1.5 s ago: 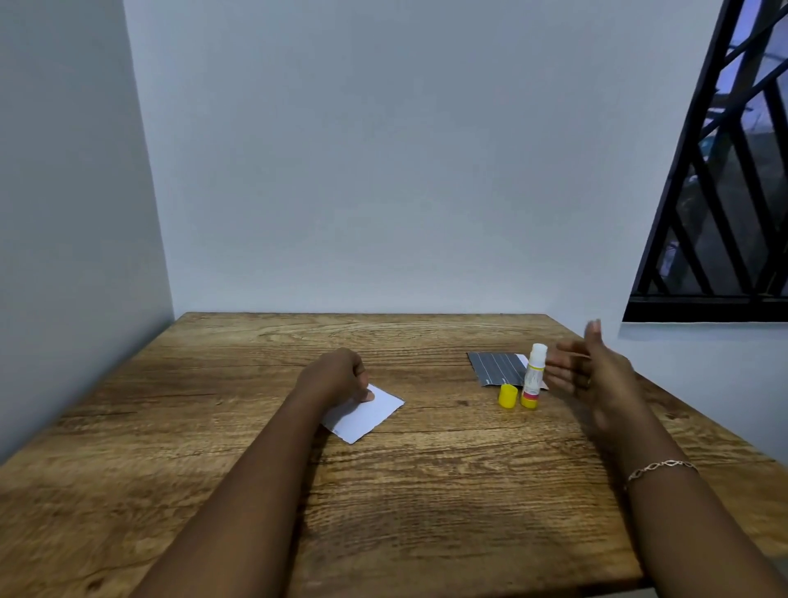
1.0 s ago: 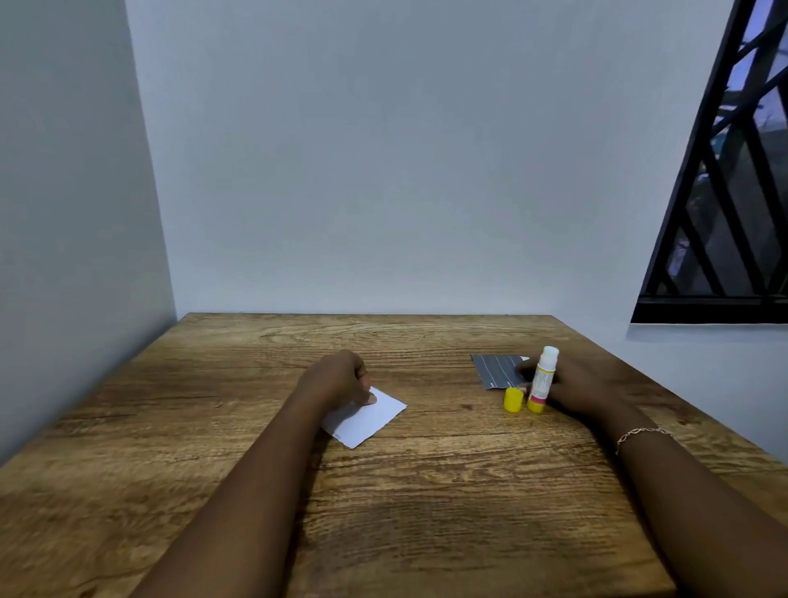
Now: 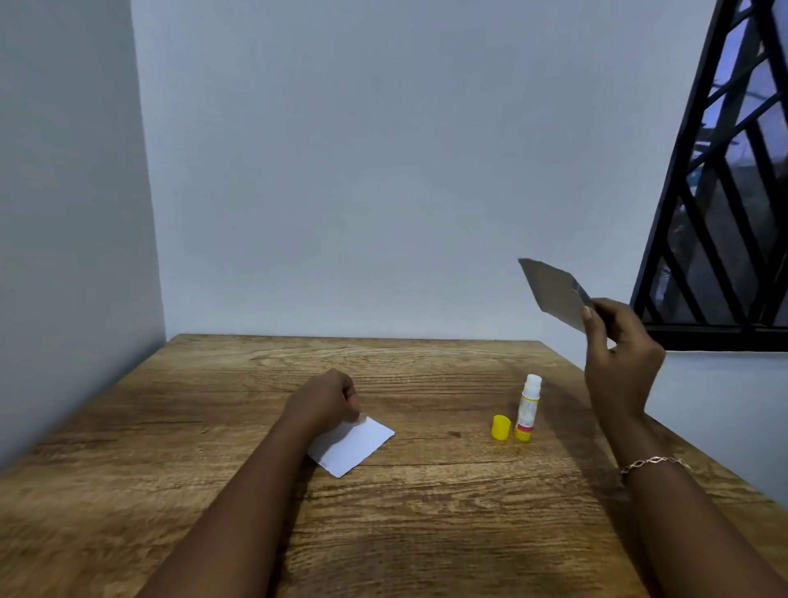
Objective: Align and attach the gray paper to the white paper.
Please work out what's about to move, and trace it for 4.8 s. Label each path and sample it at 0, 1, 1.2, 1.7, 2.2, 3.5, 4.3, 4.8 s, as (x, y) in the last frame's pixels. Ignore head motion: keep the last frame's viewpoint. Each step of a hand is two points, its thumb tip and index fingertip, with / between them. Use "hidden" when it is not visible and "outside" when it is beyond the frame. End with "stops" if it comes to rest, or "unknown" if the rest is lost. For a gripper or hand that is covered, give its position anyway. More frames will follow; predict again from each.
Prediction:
gray striped paper with white back: (558, 295) (384, 405) (383, 403) (398, 403) (388, 412) (393, 391) (396, 390) (401, 383)
plain white paper square: (351, 444) (351, 444) (351, 444) (330, 440) (333, 404) hidden hidden hidden
left hand: (354, 407)/(356, 406) (366, 372)/(366, 373) (362, 358)/(355, 376) (324, 440)/(294, 411) (331, 384)/(337, 378) (358, 361)/(359, 359) (363, 363)/(365, 360) (354, 325)/(370, 342)
right hand: (592, 310)/(587, 305) (406, 370)/(400, 374) (408, 368)/(405, 382) (419, 374)/(409, 366) (408, 375)/(401, 377) (420, 364)/(423, 348) (421, 365)/(424, 353) (426, 366)/(432, 356)

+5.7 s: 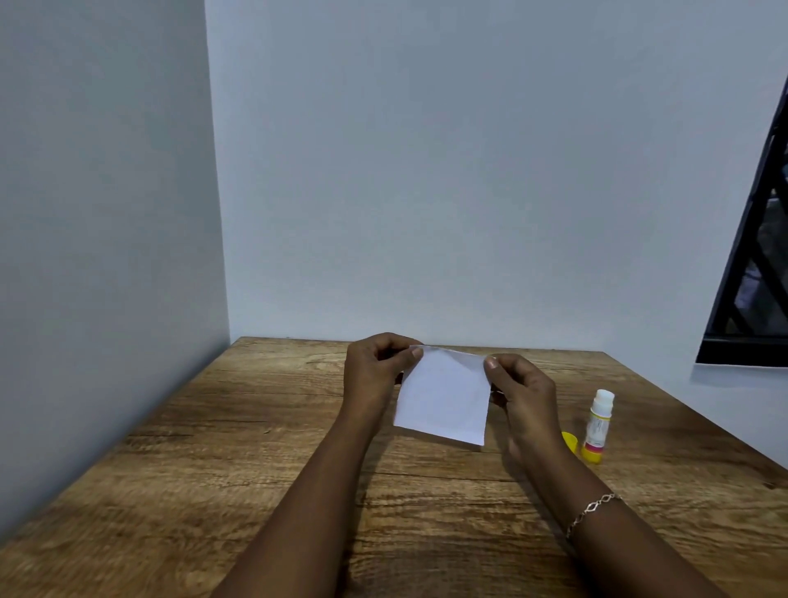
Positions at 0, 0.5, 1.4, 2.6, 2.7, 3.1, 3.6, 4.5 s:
gray striped paper with white back: (443, 395) (430, 387) (428, 379) (440, 390) (434, 388) (427, 380) (442, 384) (442, 385)
left hand: (419, 350)/(423, 350) (418, 341)/(422, 341) (402, 333)/(402, 340) (431, 339)/(435, 346) (424, 335)/(430, 341) (404, 329)/(407, 337) (427, 334)/(428, 323) (432, 340)/(436, 348)
right hand: (484, 362)/(481, 364) (438, 350)/(432, 345) (468, 352)/(465, 358) (446, 370)/(445, 369) (452, 371)/(450, 370) (462, 373)/(460, 374) (464, 365)/(466, 368) (451, 379)/(452, 379)

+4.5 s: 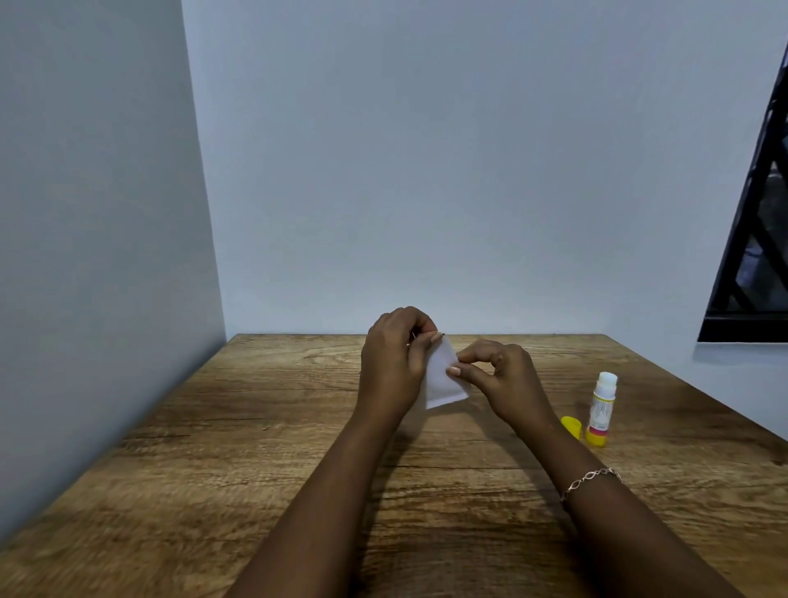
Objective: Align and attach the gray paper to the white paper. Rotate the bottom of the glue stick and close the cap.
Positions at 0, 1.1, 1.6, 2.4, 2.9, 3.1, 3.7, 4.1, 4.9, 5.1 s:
gray striped paper with white back: (441, 374) (444, 383) (436, 374) (414, 370) (412, 410) (412, 409) (415, 415) stops
glue stick: (601, 409) (601, 409) (601, 409) (601, 409) (601, 409) (601, 409) (601, 408) (601, 407) (458, 379) (449, 375)
left hand: (429, 328)/(433, 336) (441, 345)/(440, 348) (427, 334)/(431, 337) (395, 357)/(387, 348) (401, 405)/(399, 389) (403, 406)/(399, 387) (454, 407)/(433, 364) (452, 401)/(434, 366) (466, 375)/(469, 356) (450, 372)/(453, 360)
right hand: (450, 368)/(451, 367) (452, 360)/(455, 366) (450, 366)/(455, 372) (433, 372)/(432, 375) (425, 399)/(425, 385) (420, 404)/(426, 394) (558, 381)/(562, 366) (584, 437)/(583, 392) (452, 392)/(442, 376) (445, 411)/(435, 382)

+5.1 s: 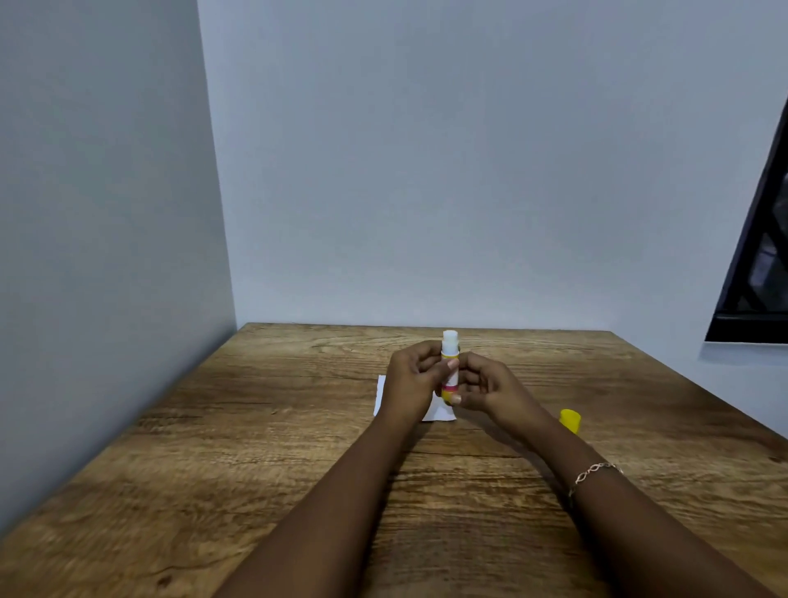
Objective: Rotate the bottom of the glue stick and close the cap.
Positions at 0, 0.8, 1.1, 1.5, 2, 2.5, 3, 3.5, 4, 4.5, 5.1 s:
right hand: (446, 401)/(437, 372) (448, 402)/(439, 379) (443, 400)/(434, 381) (441, 411)/(436, 385) stops

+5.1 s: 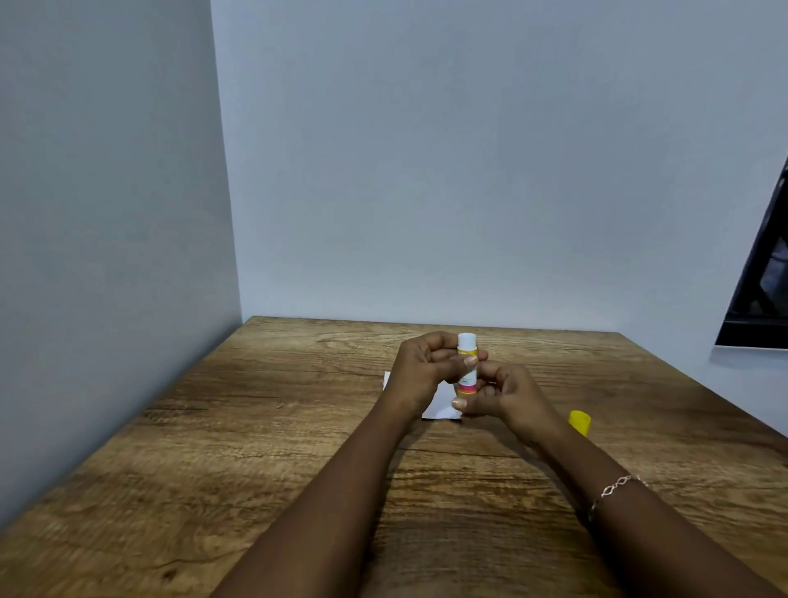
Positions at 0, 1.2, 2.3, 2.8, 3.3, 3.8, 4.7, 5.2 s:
yellow glue stick cap: (580, 422) (580, 422) (580, 422) (580, 422) (580, 422) (580, 422) (518, 367) (501, 366)
left hand: (471, 360)/(474, 351) (468, 354)/(462, 347) (468, 350)/(467, 346) (481, 360)/(462, 352) (478, 354)/(465, 349) (473, 356)/(462, 348) (475, 379)/(475, 362) (478, 379)/(477, 362)
right hand: (453, 405)/(449, 384) (457, 396)/(445, 380) (465, 395)/(447, 376) (451, 408)/(451, 388) (463, 402)/(455, 386) (547, 392)/(529, 366) (513, 379)/(502, 347) (496, 375)/(487, 352)

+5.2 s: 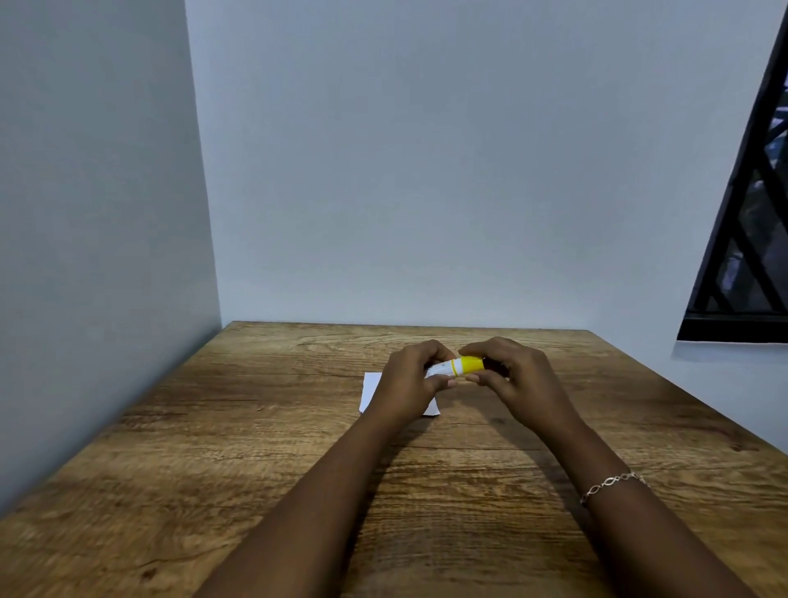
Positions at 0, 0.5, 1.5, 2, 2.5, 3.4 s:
glue stick: (438, 370) (441, 370) (439, 371) (450, 373) (443, 371) (462, 383)
left hand: (453, 377)/(452, 361) (453, 375)/(454, 362) (445, 376)/(446, 363) (449, 372)/(450, 361) (462, 375)/(449, 364) (440, 395)/(417, 365)
right hand: (469, 372)/(461, 351) (465, 360)/(460, 354) (456, 370)/(459, 361) (462, 366)/(471, 392) (447, 369)/(449, 373) (454, 418)/(478, 395)

